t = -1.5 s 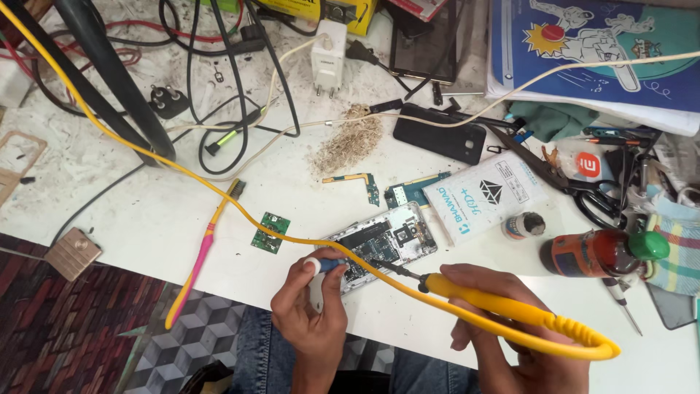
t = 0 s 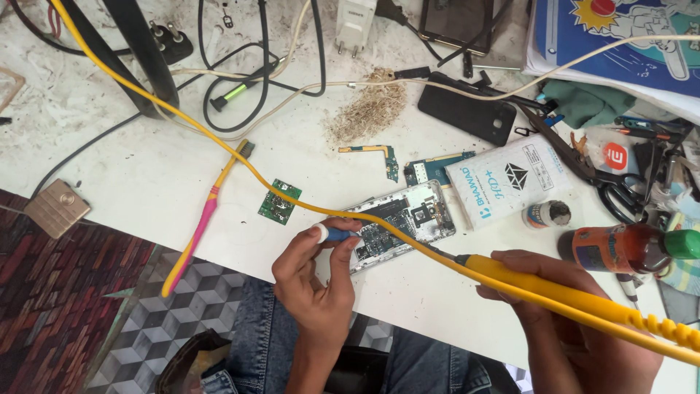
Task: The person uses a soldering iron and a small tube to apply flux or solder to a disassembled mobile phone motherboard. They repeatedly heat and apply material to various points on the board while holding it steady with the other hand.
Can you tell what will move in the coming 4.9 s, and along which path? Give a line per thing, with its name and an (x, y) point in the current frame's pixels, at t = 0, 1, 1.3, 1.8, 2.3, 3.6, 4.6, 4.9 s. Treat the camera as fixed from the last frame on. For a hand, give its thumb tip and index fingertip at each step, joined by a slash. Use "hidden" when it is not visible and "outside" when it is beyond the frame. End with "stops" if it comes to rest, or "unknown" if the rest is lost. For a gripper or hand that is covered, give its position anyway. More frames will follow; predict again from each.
yellow soldering iron: (536, 288) (534, 288) (528, 291) (507, 291) (522, 293) (512, 288) stops
right hand: (514, 284)/(513, 260) (513, 284)/(511, 263) (505, 287)/(507, 267) (473, 284)/(478, 273) (487, 285)/(497, 266) (486, 284)/(483, 265) (495, 290)/(491, 267) (496, 290)/(492, 267)

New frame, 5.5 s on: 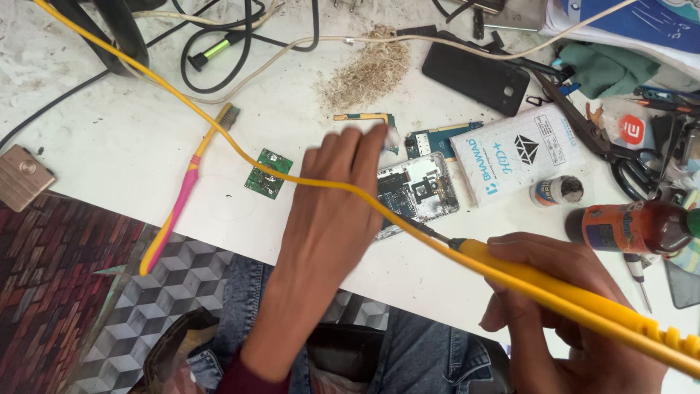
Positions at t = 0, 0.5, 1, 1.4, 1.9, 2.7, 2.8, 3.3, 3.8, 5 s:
blue screwdriver with white cap: (356, 150) (369, 108) (357, 122) (435, 95) (433, 114) (432, 112) (431, 118) (421, 110) (411, 94) (391, 111)
L-shaped circuit board: (380, 117) (389, 125) (385, 136) (378, 137) (369, 139) stops
teal motherboard with metal shield: (437, 141) (437, 141) (437, 141) (437, 141) (439, 131) (433, 145) (438, 144) (434, 133) (428, 122) (423, 129)
white screen protector box: (514, 155) (514, 155) (514, 155) (514, 155) (514, 155) (507, 168) stops
left hand: (364, 184)/(377, 129) (338, 128)/(351, 116) (320, 143)/(339, 121) (412, 129)/(425, 86) (403, 128)/(410, 118) (391, 110)/(431, 99) (395, 115)/(419, 115) (404, 122)/(405, 105) (404, 116)/(405, 90) (380, 106)/(399, 92)
right hand: (505, 277)/(503, 252) (521, 279)/(518, 254) (521, 279)/(521, 250) (514, 278)/(522, 253) (511, 279)/(517, 252) (514, 278)/(517, 255) (513, 278)/(525, 255) (515, 280)/(524, 256) (523, 275)/(523, 257) (523, 280)/(528, 258)

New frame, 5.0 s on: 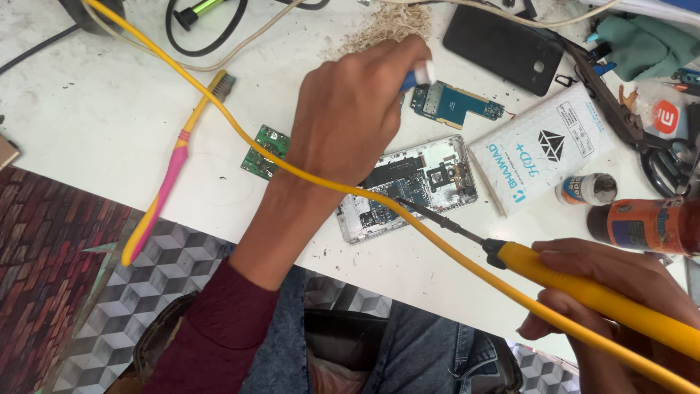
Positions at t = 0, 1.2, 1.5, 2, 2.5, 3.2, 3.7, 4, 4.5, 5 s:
yellow soldering iron: (569, 285) (570, 279) (576, 278) (575, 278) (594, 268) (603, 250) (596, 261) (593, 257) (593, 244) (604, 214)
blue screwdriver with white cap: (408, 80) (421, 102) (404, 155) (341, 195) (351, 219) (327, 218) (319, 221) stops
opened white phone frame: (406, 189) (406, 189) (406, 189) (406, 189) (406, 189) (399, 190) (398, 186) (394, 186) stops
left hand: (395, 73)/(419, 57) (421, 101)/(416, 96) (412, 170)/(411, 153) (359, 205)/(362, 168) (376, 245)/(360, 191) (366, 253)/(341, 200) (370, 248)/(321, 185) (368, 252)/(320, 189) (365, 249)/(318, 186) (363, 244)/(317, 187)
right hand: (551, 276)/(556, 252) (567, 278)/(567, 252) (576, 274)/(579, 252) (563, 278)/(577, 249) (601, 276)/(584, 243) (604, 233)/(589, 237) (605, 273)/(603, 240) (599, 244)/(594, 219) (606, 237)/(594, 216) (621, 202)/(604, 194)

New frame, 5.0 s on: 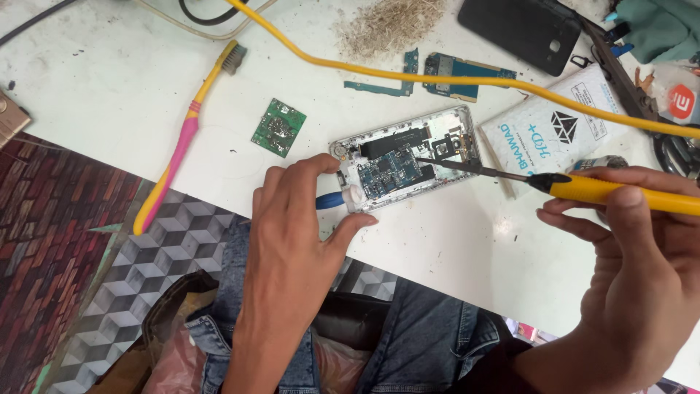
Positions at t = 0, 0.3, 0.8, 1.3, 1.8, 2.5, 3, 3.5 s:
yellow soldering iron: (612, 194) (608, 191) (609, 192) (609, 191) (606, 192) (595, 186) (606, 182) (615, 197)
blue screwdriver with white cap: (327, 201) (327, 201) (343, 188) (395, 175) (357, 180) (335, 192) (356, 190) (253, 245)
opened white phone frame: (405, 158) (403, 158) (391, 162) (409, 156) (385, 163) (381, 165) (380, 161) (381, 176)
left hand: (372, 222)/(330, 163) (374, 224)/(332, 162) (389, 218)/(349, 145) (394, 199)/(398, 129) (351, 209)/(363, 137) (367, 228)/(343, 147) (341, 208)/(367, 171) (274, 225)/(251, 209)
right hand: (630, 181)/(612, 175) (627, 180)/(611, 174) (629, 186)/(607, 175) (632, 184)/(606, 178) (626, 186)/(601, 179) (613, 168)/(576, 174) (635, 180)/(607, 177) (592, 196)/(611, 182)

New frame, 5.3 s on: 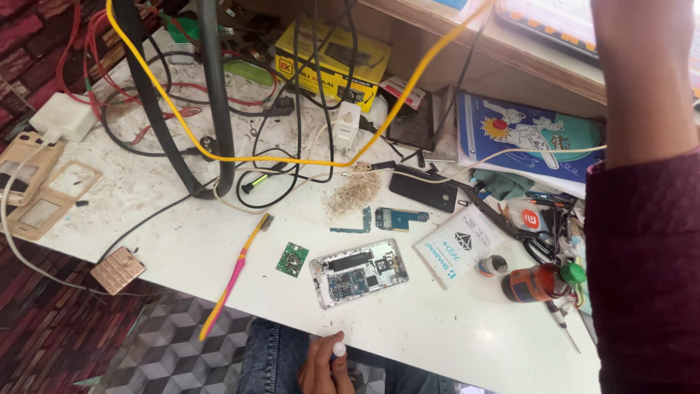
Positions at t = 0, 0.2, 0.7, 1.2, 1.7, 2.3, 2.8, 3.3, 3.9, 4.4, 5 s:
blue screwdriver with white cap: (338, 350) (345, 350) (341, 354) (412, 319) (418, 280) (416, 280) (414, 281) (456, 291) (375, 312) (293, 322) (277, 339)
dark blue motherboard with chips: (348, 285) (348, 285) (348, 285) (348, 285) (348, 285) (348, 285) (363, 284) (345, 216) (332, 225) stops
left hand: (337, 348)/(337, 336) (344, 348)/(344, 338) (339, 356)/(340, 338) (359, 357)/(333, 330) (324, 334)/(311, 307) (357, 320)/(333, 269) (369, 303)/(365, 244) (343, 231)/(342, 179) (357, 313)/(370, 302) (288, 321)/(292, 315) (301, 336)/(293, 324)
right hand: (573, 14)/outside (564, 50)/(561, 18) (475, 248)/(469, 212) (431, 322)/(421, 315) (440, 278)/(431, 279) (440, 275)/(428, 278) (441, 278)/(428, 278) (485, 295)/(473, 291) (390, 331)/(399, 308) (509, 203)/(527, 169) (551, 139)/(560, 116)

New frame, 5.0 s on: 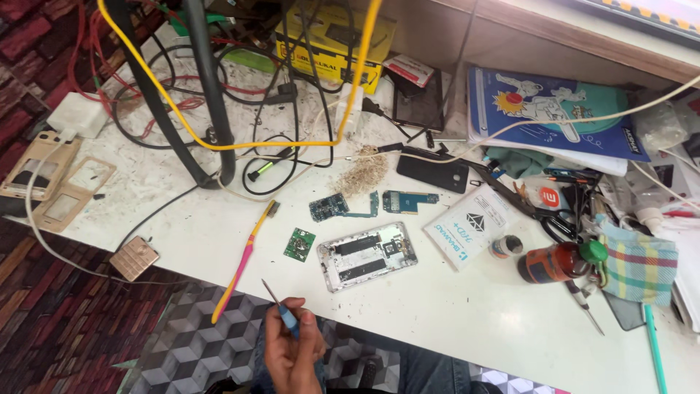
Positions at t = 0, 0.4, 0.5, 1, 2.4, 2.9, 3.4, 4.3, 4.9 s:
yellow soldering iron: hidden hidden hidden hidden (573, 319) (510, 286) (497, 282) stops
blue screwdriver with white cap: (288, 318) (339, 334) (365, 302) (398, 213) (318, 265) (310, 276) (307, 278) stops
teal motherboard with metal shield: (408, 201) (408, 201) (408, 201) (420, 208) (363, 264) stops
left hand: (311, 316)/(303, 304) (363, 310)/(362, 322) (382, 288)/(384, 285) (393, 218)/(402, 196) (335, 258)/(333, 251) (306, 291)/(307, 261) (305, 288)/(305, 265) (303, 289)/(300, 277) (304, 289)/(295, 273)
right hand: (552, 107)/(563, 82) (562, 168)/(565, 141) (571, 173)/(571, 146) (652, 177)/(654, 136) (557, 320)/(599, 315) (498, 282)/(519, 281) (484, 276)/(503, 273) (485, 272)/(501, 268) (483, 272)/(499, 269)

